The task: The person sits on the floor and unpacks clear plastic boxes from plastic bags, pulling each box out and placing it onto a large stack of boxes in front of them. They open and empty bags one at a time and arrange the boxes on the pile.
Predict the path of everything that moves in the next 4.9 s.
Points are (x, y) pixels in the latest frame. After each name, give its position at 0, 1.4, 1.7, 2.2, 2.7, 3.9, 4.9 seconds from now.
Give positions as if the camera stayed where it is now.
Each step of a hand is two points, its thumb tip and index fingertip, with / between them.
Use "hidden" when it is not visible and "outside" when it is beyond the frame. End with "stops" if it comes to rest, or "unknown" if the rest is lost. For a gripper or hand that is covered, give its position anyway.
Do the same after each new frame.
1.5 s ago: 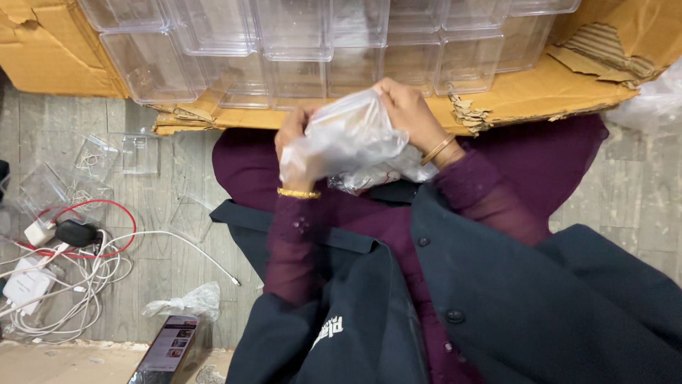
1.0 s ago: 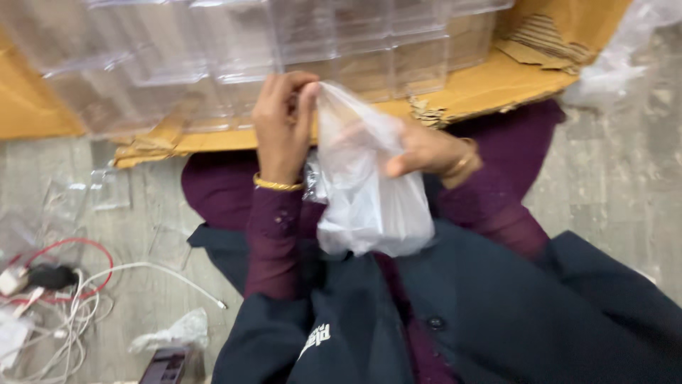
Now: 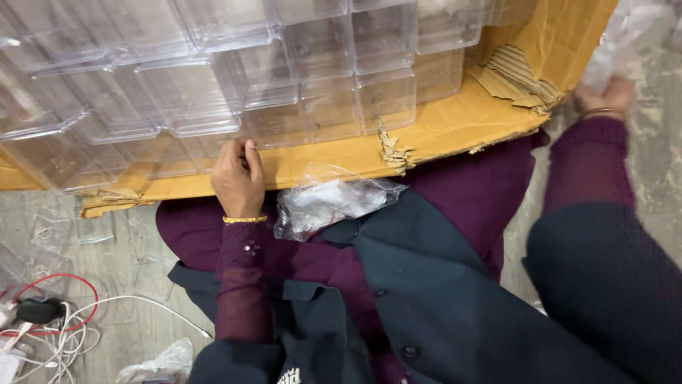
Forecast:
translucent white plastic bag: (616, 51) (590, 103) (590, 103) (590, 103) (590, 103) hidden hidden
clear plastic box: hidden (285, 130) (285, 130) (285, 130) (286, 131) (232, 168) (214, 148)
clear plastic box: (66, 158) (66, 158) (66, 158) (83, 152) (97, 147) (66, 166) (66, 166)
left hand: (250, 142)/(251, 147) (299, 151)/(266, 143) (281, 149)/(249, 143) (97, 98)/(4, 91) (118, 134)/(3, 93) (280, 179)/(198, 144) (250, 161)/(232, 158)
right hand: (627, 57)/(603, 61) (408, 111)/(412, 94) (406, 106)/(409, 89) (303, 154)/(291, 106) (314, 146)/(307, 95) (275, 204)/(278, 129) (272, 199)/(268, 179)

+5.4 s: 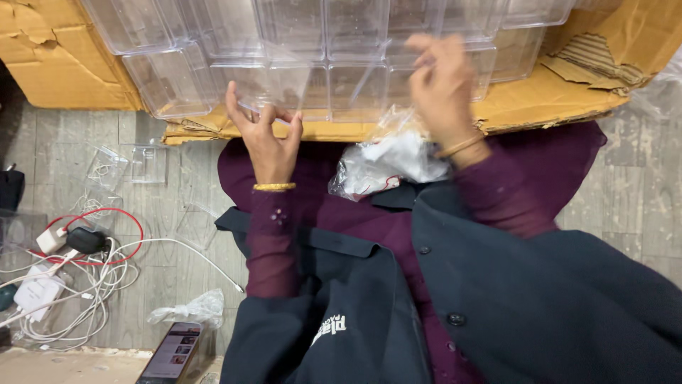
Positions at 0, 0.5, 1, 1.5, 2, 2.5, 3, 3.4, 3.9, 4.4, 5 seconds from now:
clear plastic box: (275, 91) (325, 109) (333, 108) (344, 121) (350, 129) (361, 120) (531, 69) (477, 81) stops
clear plastic lid: (378, 73) (363, 96) (382, 89) (366, 121) (359, 127) (357, 115) hidden hidden hidden hidden hidden
clear plastic box: (170, 80) (170, 80) (170, 80) (170, 80) (170, 80) (170, 80) (173, 80) (209, 93) (207, 94) (216, 92) (442, 104)
clear plastic box: hidden hidden hidden hidden hidden hidden hidden hidden (421, 91) (532, 64) (531, 59)
left hand: (303, 115)/(290, 116) (331, 144)/(299, 87) (335, 154)/(301, 75) (361, 171)/(328, 74) (369, 175)/(335, 73) (374, 166)/(372, 131) (223, 84)/(155, 66) (232, 84)/(159, 50) (421, 150)/(386, 84) (255, 110)/(183, 76) (438, 143)/(437, 80)
right hand: (423, 70)/(409, 51) (374, 124)/(379, 96) (378, 128)/(382, 72) (369, 169)/(366, 73) (372, 175)/(360, 85) (364, 171)/(362, 84) (488, 92)/(579, 40) (475, 90)/(525, 45) (410, 127)/(441, 75) (546, 67)/(576, 32) (440, 126)/(462, 62)

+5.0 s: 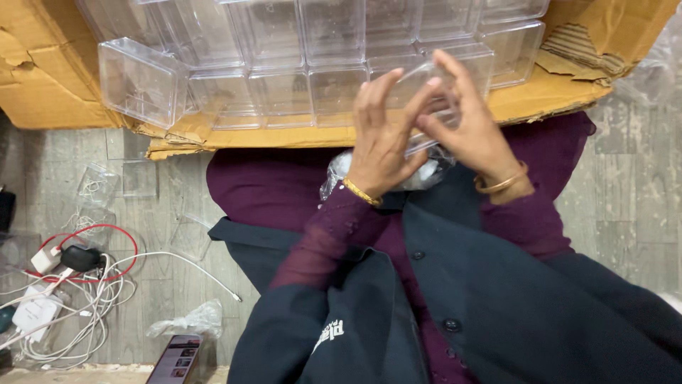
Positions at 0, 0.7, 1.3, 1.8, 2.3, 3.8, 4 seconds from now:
clear plastic box: (424, 105) (526, 65) (515, 66) (507, 66) (507, 66) hidden hidden
clear plastic box: (143, 82) (147, 74) (392, 22) (390, 20) (392, 34) hidden hidden
left hand: (425, 142)/(417, 80) (193, 94)/(122, 42) (440, 33)/outside (413, 46)/(379, 1) (364, 76)/(344, 36) (172, 2)/outside (215, 23)/(181, 3)
right hand: (425, 125)/(443, 60) (531, 74)/(569, 50) (525, 74)/(537, 78) (532, 40)/outside outside outside unknown

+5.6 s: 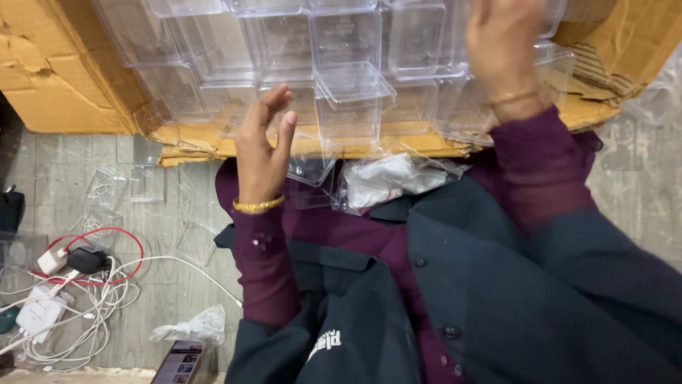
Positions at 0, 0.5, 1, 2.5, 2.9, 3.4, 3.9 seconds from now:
clear plastic box: (298, 123) (282, 139) (354, 140) (429, 127) (483, 110) (479, 102) (479, 102)
clear plastic box: (350, 117) (350, 117) (350, 117) (350, 117) (350, 117) (350, 117) (282, 153)
left hand: (295, 114)/(284, 85) (239, 134)/(266, 86) (321, 120)/(354, 102) (352, 120)/(362, 94) (309, 118)/(305, 102) (259, 115)/(264, 98) (230, 166)/(245, 99)

